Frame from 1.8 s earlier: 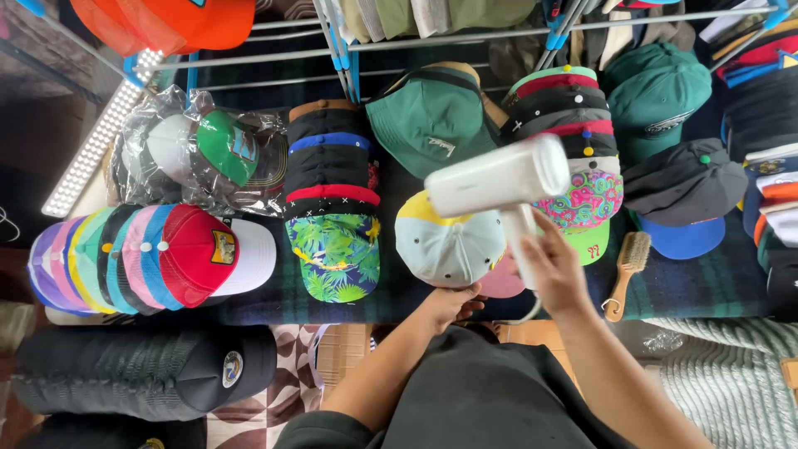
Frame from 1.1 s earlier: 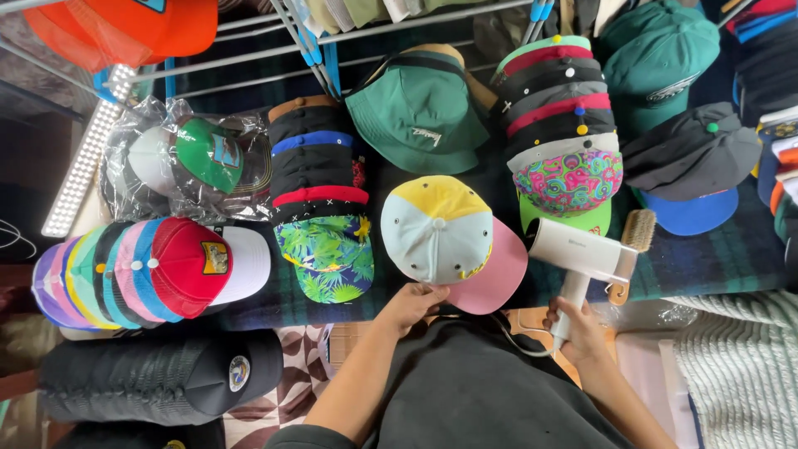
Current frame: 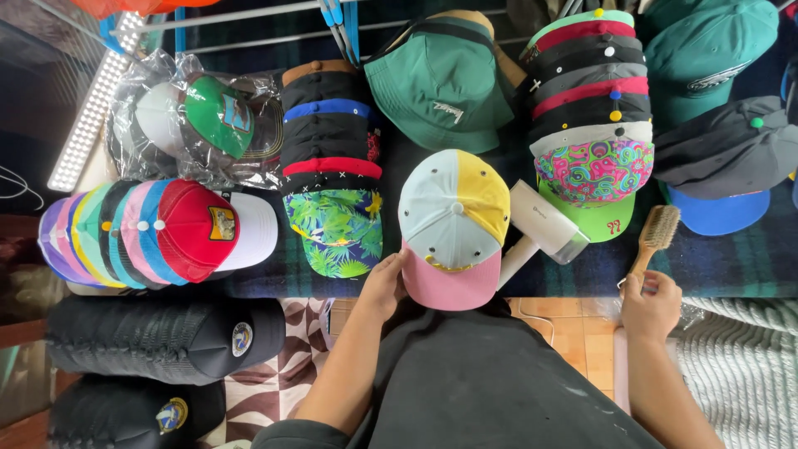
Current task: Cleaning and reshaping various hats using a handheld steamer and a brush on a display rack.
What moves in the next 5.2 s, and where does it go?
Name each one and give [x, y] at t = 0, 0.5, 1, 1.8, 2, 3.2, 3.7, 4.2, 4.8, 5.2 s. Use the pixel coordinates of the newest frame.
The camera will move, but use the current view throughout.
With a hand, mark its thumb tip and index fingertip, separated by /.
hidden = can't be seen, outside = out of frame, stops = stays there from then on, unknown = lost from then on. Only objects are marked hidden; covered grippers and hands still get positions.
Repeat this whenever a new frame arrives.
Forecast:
wooden brush: [651, 244] [639, 256] [585, 270] [503, 311] [542, 273] [529, 288] [482, 296] [539, 288] [405, 272] [466, 308]
left hand: [406, 249]/[408, 263] [388, 251]/[427, 254] [388, 250]/[421, 255] [401, 255]/[427, 260] [401, 255]/[427, 260] [397, 255]/[427, 259] [397, 256]/[427, 263] [400, 258]/[429, 263] [379, 265]/[431, 257] [351, 264]/[409, 251]
right hand: [633, 276]/[645, 275] [634, 295]/[624, 288] [595, 303]/[582, 314] [534, 322]/[540, 318] [563, 298]/[568, 300] [556, 303]/[565, 294] [510, 306]/[518, 302] [564, 308]/[570, 300] [451, 291]/[429, 276] [508, 334]/[492, 311]

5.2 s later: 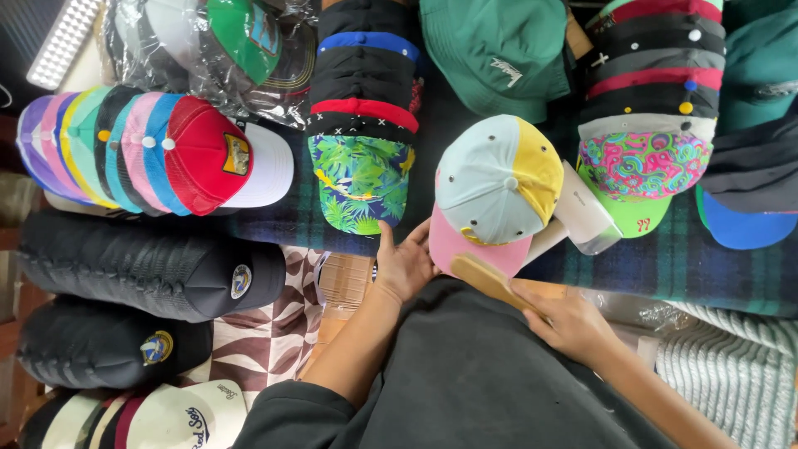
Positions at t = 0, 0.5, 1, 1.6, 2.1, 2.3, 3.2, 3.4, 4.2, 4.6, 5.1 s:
wooden brush: [491, 283] [425, 215] [543, 273] [563, 169] [534, 147] [461, 229] [499, 105] [573, 174] [699, 239] [686, 255] [686, 260]
left hand: [375, 220]/[438, 215] [377, 221]/[437, 220] [382, 205]/[442, 208] [395, 209]/[441, 206] [450, 241]/[451, 224] [450, 245]/[451, 228] [446, 255]/[447, 242] [451, 253]/[451, 242] [431, 205]/[434, 205] [432, 177]/[426, 164] [443, 183]/[434, 156]
right hand: [527, 314]/[514, 290] [451, 254]/[435, 229] [566, 308]/[561, 286] [579, 211]/[582, 190] [574, 178]/[570, 163] [512, 239]/[492, 227] [537, 112]/[526, 102] [602, 222]/[596, 213] [680, 261]/[660, 259] [683, 258]/[701, 254] [550, 202]/[569, 159]

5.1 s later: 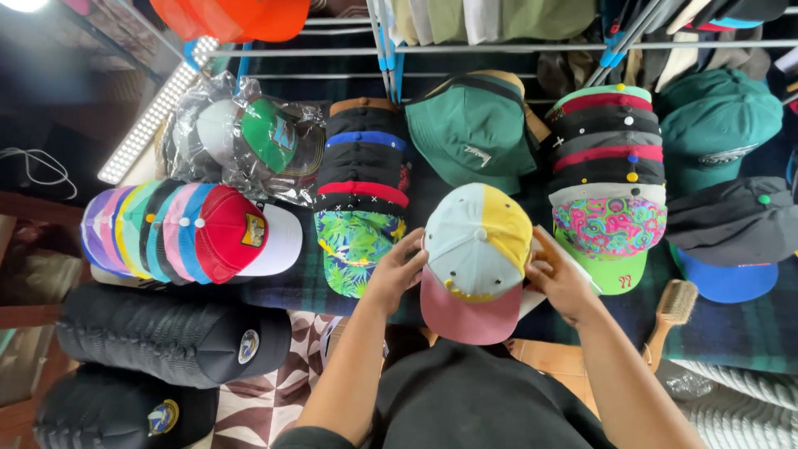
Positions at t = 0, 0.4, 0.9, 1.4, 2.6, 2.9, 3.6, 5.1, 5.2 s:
light blue and yellow cap with pink brim: [476, 257] [495, 267] [556, 322] [486, 293] [477, 286] [475, 289] [408, 308] [361, 266] [352, 261]
left hand: [426, 251]/[420, 229] [435, 277]/[421, 207] [472, 322]/[476, 316] [426, 281]/[425, 273] [462, 251]/[419, 240] [434, 241]/[422, 234] [359, 295]/[369, 283] [314, 247]/[317, 232] [294, 221]/[305, 214]
right hand: [526, 266]/[539, 227] [565, 258]/[554, 240] [627, 270]/[593, 271] [529, 254]/[513, 253] [497, 256]/[534, 232] [508, 251]/[532, 235] [435, 315]/[430, 301] [396, 260]/[414, 242] [390, 240]/[412, 230]

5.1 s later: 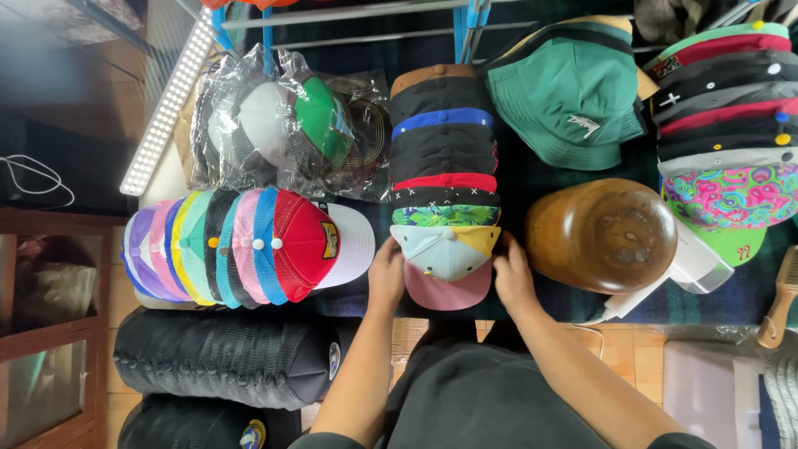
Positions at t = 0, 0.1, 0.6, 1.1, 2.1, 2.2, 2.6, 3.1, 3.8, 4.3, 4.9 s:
black cap with blue brim: outside outside outside outside outside outside outside outside [692, 277] [603, 253] [582, 253]
left hand: [405, 252]/[400, 233] [396, 231]/[393, 217] [377, 199]/[379, 193] [394, 241]/[399, 229] outside outside outside outside [744, 255]/[747, 247] [615, 179]/[619, 174] [649, 176]/[628, 179]
right hand: [499, 257]/[510, 232] [501, 239]/[513, 221] [513, 205]/[519, 195] [509, 262]/[507, 232] outside outside outside outside [777, 280]/[778, 254] [665, 305]/[659, 294] [596, 313]/[585, 316]

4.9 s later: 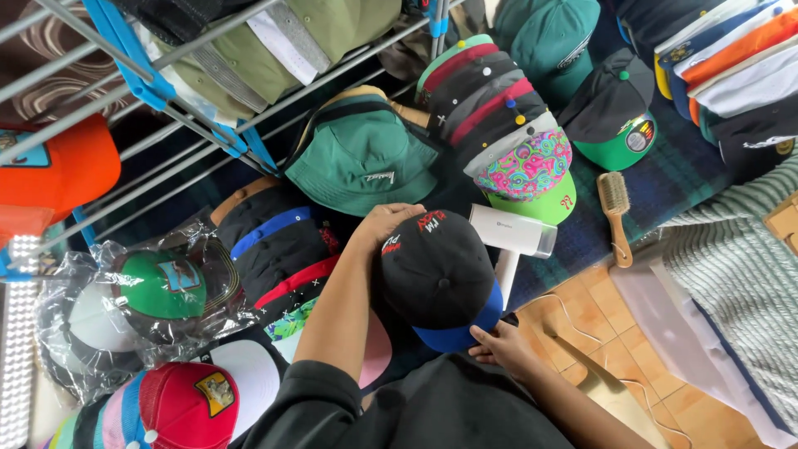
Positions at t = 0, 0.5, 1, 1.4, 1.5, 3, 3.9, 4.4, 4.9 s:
white handheld steamer: [511, 233] [511, 233] [511, 233] [498, 229] [497, 229] [563, 230] [536, 241] stops
wooden brush: [615, 215] [615, 215] [615, 215] [615, 215] [615, 215] [615, 215] [615, 215] [624, 204] [475, 301]
black cap with blue brim: [440, 277] [438, 280] [434, 278] [437, 277] [441, 277] [454, 269] [458, 270] [458, 269] [442, 276]
left hand: [426, 208]/[425, 210] [357, 275]/[363, 255] [377, 274]/[372, 251] [373, 281]/[366, 262] [382, 281]/[367, 262] [433, 247]/[411, 232] [433, 250]/[413, 236] [434, 250]/[414, 236] [367, 289]/[375, 259]
right hand: [472, 326]/[472, 329] [496, 264]/[510, 228] [452, 250]/[463, 217] [502, 254]/[505, 217] [509, 261]/[505, 218] [582, 254]/[572, 211] [578, 212]/[583, 188] [625, 231]/[631, 203] [510, 310]/[488, 292]

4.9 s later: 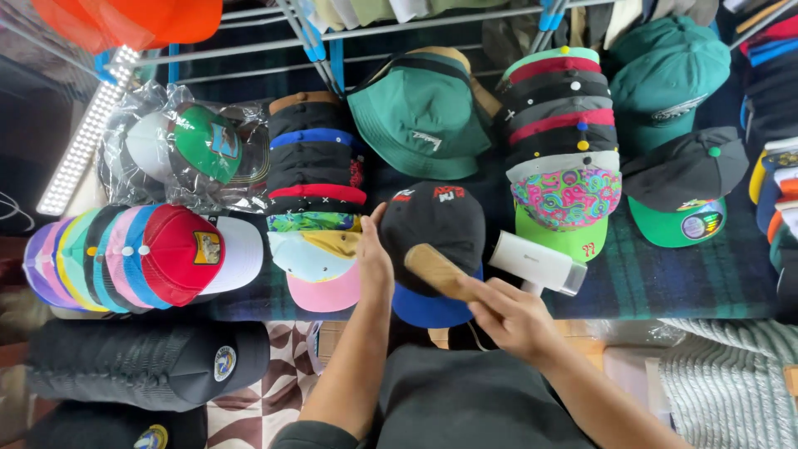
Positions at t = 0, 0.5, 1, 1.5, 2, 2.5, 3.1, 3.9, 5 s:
wooden brush: [446, 277] [488, 193] [509, 255] [405, 207] [378, 257] [379, 230] [380, 194] [495, 212] [455, 229]
black cap with blue brim: [434, 249] [427, 255] [429, 256] [433, 264] [434, 271] [433, 261] [430, 251] [434, 250] [440, 255]
left hand: [362, 220]/[383, 202] [376, 248]/[375, 233] [398, 292]/[374, 244] [399, 290]/[383, 259] [400, 311]/[392, 296] [401, 312]/[393, 300] [401, 316]/[397, 309] [413, 290]/[399, 282] [391, 184]/[420, 185]
right hand: [473, 302]/[462, 277] [500, 216]/[503, 194] [513, 275]/[511, 257] [443, 211]/[438, 209] [390, 247]/[396, 242] [368, 233]/[376, 232] [385, 186]/[387, 183] [503, 231]/[501, 217] [479, 268]/[473, 245]

